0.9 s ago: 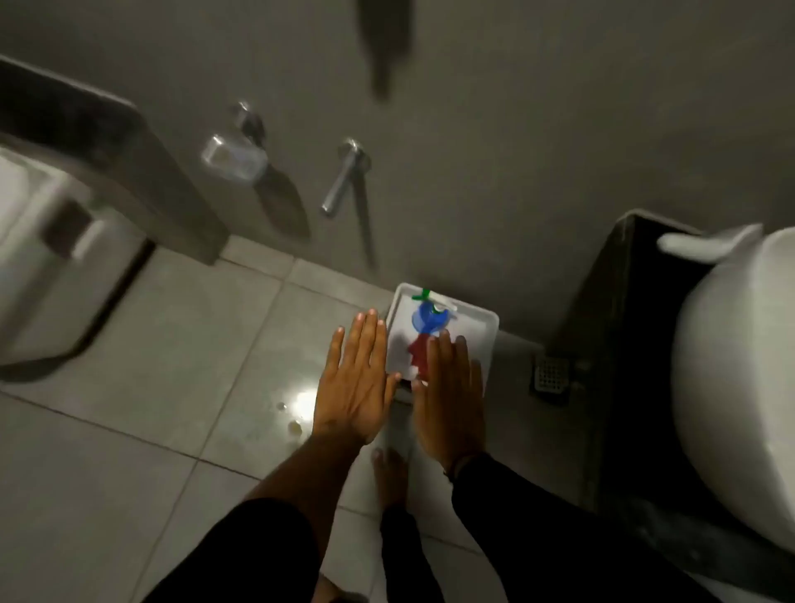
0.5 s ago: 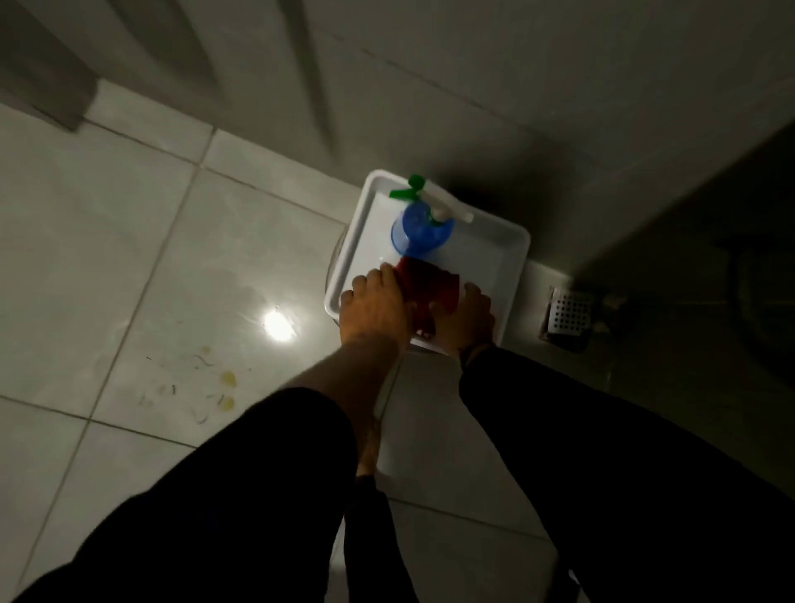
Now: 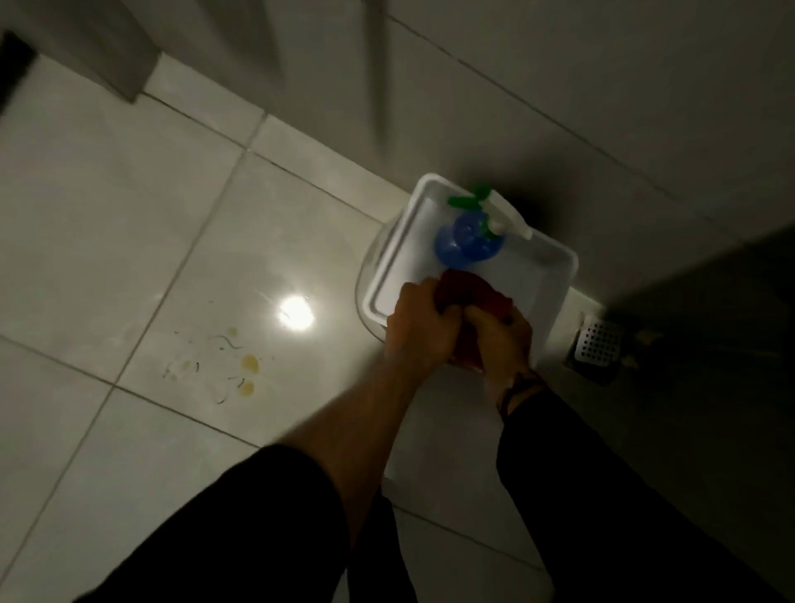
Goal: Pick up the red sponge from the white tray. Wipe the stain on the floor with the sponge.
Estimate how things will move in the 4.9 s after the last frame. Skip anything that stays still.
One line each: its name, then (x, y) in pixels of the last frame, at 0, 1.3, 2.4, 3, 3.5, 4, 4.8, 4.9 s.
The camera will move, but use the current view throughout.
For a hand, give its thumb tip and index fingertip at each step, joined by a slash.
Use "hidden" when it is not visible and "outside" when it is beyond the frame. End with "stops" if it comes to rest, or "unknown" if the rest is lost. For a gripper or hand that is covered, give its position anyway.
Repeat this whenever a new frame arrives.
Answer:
red sponge: (472, 311) (207, 409) (293, 351) (185, 287) (215, 375) (295, 372) (190, 380) (239, 384)
left hand: (448, 307)/(441, 297) (183, 442)/(152, 430) stops
right hand: (453, 317)/(451, 298) (201, 440)/(185, 417) (274, 363)/(279, 331) (181, 319)/(174, 293) (203, 401)/(197, 374) (271, 378)/(278, 349) (194, 405)/(181, 383) (227, 411)/(220, 385)

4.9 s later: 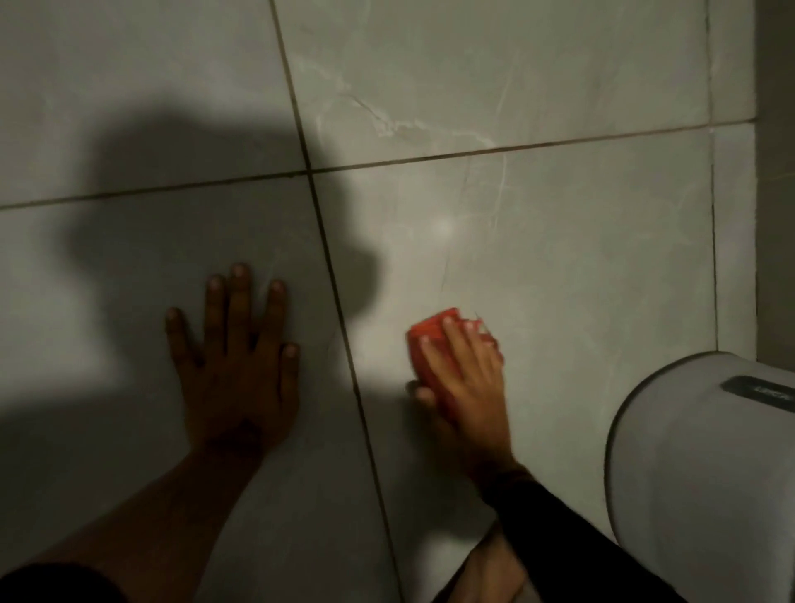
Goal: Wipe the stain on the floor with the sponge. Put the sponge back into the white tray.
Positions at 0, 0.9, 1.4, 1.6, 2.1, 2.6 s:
red sponge: (448, 354) (496, 198) (554, 297) (514, 177) (456, 415) outside
left hand: (282, 347)/(264, 283) (284, 345)/(267, 281) (283, 347)/(266, 282) (283, 346)/(266, 283) (396, 351)/(378, 330) outside
right hand: (414, 380)/(423, 329) (435, 214)/(456, 173) (525, 300)/(546, 267) (481, 178)/(500, 145) (499, 385)/(455, 364) outside

